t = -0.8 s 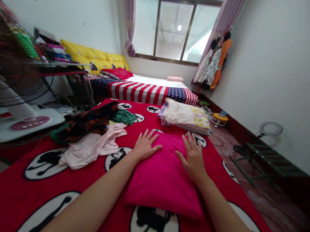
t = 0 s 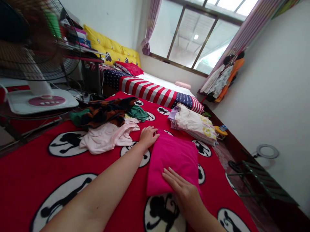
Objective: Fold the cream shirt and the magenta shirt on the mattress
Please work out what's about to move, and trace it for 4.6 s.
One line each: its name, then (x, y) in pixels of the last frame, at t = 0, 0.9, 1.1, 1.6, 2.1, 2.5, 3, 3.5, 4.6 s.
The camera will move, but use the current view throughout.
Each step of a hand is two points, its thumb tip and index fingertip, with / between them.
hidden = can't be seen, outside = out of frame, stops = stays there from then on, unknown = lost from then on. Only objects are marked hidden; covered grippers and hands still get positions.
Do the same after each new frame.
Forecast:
magenta shirt: (174, 162) (180, 160) (181, 159) (182, 159) (183, 160) (185, 158) (184, 158) (184, 158) (188, 162)
left hand: (159, 134)/(159, 130) (137, 117)/(144, 119) (144, 119)/(147, 121) (153, 123)/(153, 125) (177, 147)/(172, 148) (173, 153)/(170, 152) (153, 153)/(157, 154) (165, 150)/(161, 150) (173, 141)/(177, 139)

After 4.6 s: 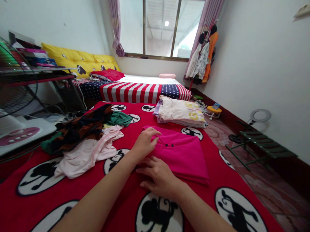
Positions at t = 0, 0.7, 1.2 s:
left hand: (157, 138)/(161, 134) (169, 141)/(168, 133) (164, 141)/(162, 130)
right hand: (141, 187)/(135, 174) (178, 145)/(184, 137) (192, 148)/(197, 149)

